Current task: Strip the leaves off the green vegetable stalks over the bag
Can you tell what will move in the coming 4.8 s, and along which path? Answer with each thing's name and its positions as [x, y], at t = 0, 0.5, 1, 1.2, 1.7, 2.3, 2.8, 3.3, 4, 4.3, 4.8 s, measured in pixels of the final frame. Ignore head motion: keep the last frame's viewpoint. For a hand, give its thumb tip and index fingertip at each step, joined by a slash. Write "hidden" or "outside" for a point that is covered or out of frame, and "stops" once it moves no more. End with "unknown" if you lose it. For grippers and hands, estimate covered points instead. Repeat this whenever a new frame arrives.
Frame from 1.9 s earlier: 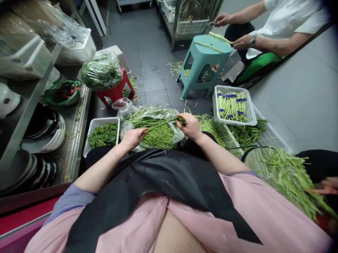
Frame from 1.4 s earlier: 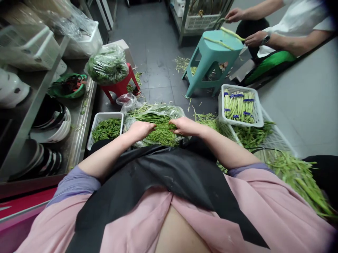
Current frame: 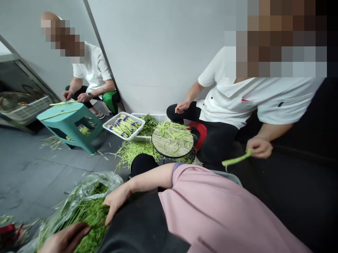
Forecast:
handful of green leaves: [106, 210] [115, 206] [117, 167] [96, 192] outside hidden hidden hidden hidden hidden hidden
left hand: [89, 231]/[90, 228] [88, 221]/[89, 223] [86, 238]/[85, 239] [92, 221]/[82, 207] outside outside [90, 252]/[96, 247] [68, 246]/[67, 239] [72, 244]/[75, 230] [87, 245]/[91, 242] [81, 226]/[80, 219]
right hand: [111, 230]/[106, 224] [101, 219]/[104, 216] [111, 161]/[112, 163] [85, 201]/[87, 197] outside [103, 246]/outside [104, 231]/[86, 243] [106, 230]/[101, 236] [95, 229]/[89, 229] [103, 226]/[100, 221] [103, 225]/[99, 223]

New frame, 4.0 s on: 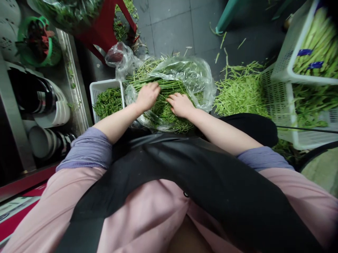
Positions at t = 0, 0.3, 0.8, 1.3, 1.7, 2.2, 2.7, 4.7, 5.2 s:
left hand: [156, 96]/[161, 88] [159, 107]/[160, 107] [164, 89]/[166, 83] [163, 87]/[164, 86] [165, 79]/[163, 72] [160, 91]/[160, 81] [161, 81]/[164, 74] unknown
right hand: [170, 108]/[166, 100] [172, 111]/[172, 103] [173, 111]/[171, 103] [173, 111]/[172, 103] [173, 111]/[171, 103] [172, 110]/[168, 97] [171, 110]/[168, 102] [168, 93]/[162, 79] [182, 108]/[178, 102]

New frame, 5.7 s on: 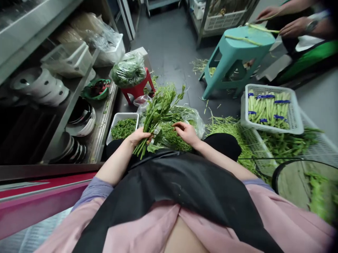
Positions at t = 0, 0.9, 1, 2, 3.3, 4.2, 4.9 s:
bunch of leafy green stalks: [156, 116] [166, 121] [167, 119] [168, 120] [161, 120] [167, 122] [168, 116]
left hand: [151, 136]/[151, 134] [154, 140]/[158, 138] [155, 141]/[159, 139] [156, 141]/[159, 139] [149, 142]/[151, 140] [167, 140]/[167, 132] [158, 132]/[155, 135]
right hand: [175, 128]/[171, 127] [177, 124]/[179, 123] [178, 123]/[179, 123] [199, 115]/[198, 113] [196, 111]/[193, 112] [164, 127]/[157, 126] [176, 125]/[166, 121]

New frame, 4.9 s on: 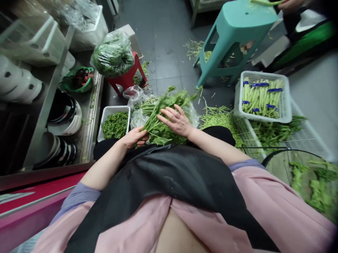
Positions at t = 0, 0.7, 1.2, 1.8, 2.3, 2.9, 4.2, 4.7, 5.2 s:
bunch of leafy green stalks: [160, 112] [158, 113] [159, 111] [161, 110] [166, 114] [165, 117] [166, 119] [147, 114] [160, 98]
handful of green leaves: hidden hidden [191, 115] [195, 121] [196, 115] [187, 131] [178, 135] [222, 116] [177, 119]
left hand: [149, 132]/[146, 134] [144, 134]/[141, 132] [145, 131]/[141, 130] [150, 126]/[143, 127] [156, 133]/[148, 131] [158, 131]/[151, 131] [161, 137]/[154, 134] [148, 123]/[142, 127] [171, 123]/[165, 118]
right hand: [169, 121]/[158, 118] [183, 112]/[180, 109] [187, 113]/[185, 117] [187, 122]/[193, 126] [189, 112]/[188, 111] [182, 130]/[183, 130] [172, 135]/[175, 135] [223, 99]/[218, 105] [170, 120]/[170, 119]

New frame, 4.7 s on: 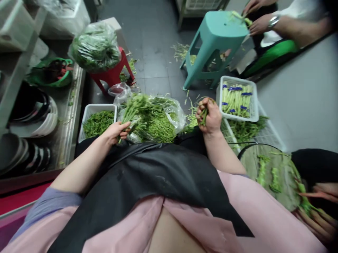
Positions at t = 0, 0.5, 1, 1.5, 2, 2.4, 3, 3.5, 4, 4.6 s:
bunch of leafy green stalks: [134, 112] [147, 97] [156, 101] [154, 104] [137, 100] [137, 100] [148, 107] [150, 108] [139, 104] [146, 106]
handful of green leaves: [204, 115] [164, 118] [163, 129] [167, 120] [172, 118] [171, 110] [171, 113] [171, 117] [178, 108] [182, 96]
left hand: [135, 122]/[129, 126] [159, 122]/[153, 117] [159, 128]/[154, 123] [157, 125]/[151, 123] [139, 118]/[138, 119] [130, 121]/[134, 125] [136, 134]/[132, 134] [136, 134]/[132, 134] [121, 135]/[117, 140] [125, 132]/[119, 139]
right hand: [206, 99]/[201, 105] [158, 119]/[158, 118] [158, 122]/[158, 121] [159, 120]/[164, 120] [162, 119]/[166, 120] [165, 110]/[164, 111] [165, 113]/[163, 108] [168, 114]/[167, 111] [168, 106]/[170, 109] [174, 96]/[175, 97]

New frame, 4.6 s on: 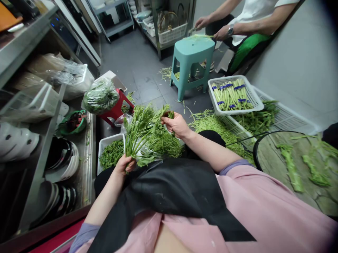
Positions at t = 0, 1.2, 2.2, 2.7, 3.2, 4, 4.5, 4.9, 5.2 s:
bunch of leafy green stalks: [143, 131] [146, 133] [133, 135] [139, 137] [144, 141] [142, 137] [146, 137] stops
handful of green leaves: [168, 115] [169, 115] [174, 124] [170, 128] [172, 142] [168, 138] [164, 139] [162, 140] [166, 142]
left hand: [131, 157]/[128, 165] [137, 158]/[134, 165] [127, 160]/[126, 166] [133, 160]/[132, 163] [135, 164]/[135, 164] [137, 157]/[138, 157] [141, 159]/[138, 160] [143, 158]/[141, 159] [143, 156]/[141, 155]
right hand: [160, 118]/[164, 117] [163, 118]/[166, 120] [171, 126]/[171, 126] [169, 130]/[168, 127] [168, 143]/[167, 142] [168, 144]/[167, 142] unknown

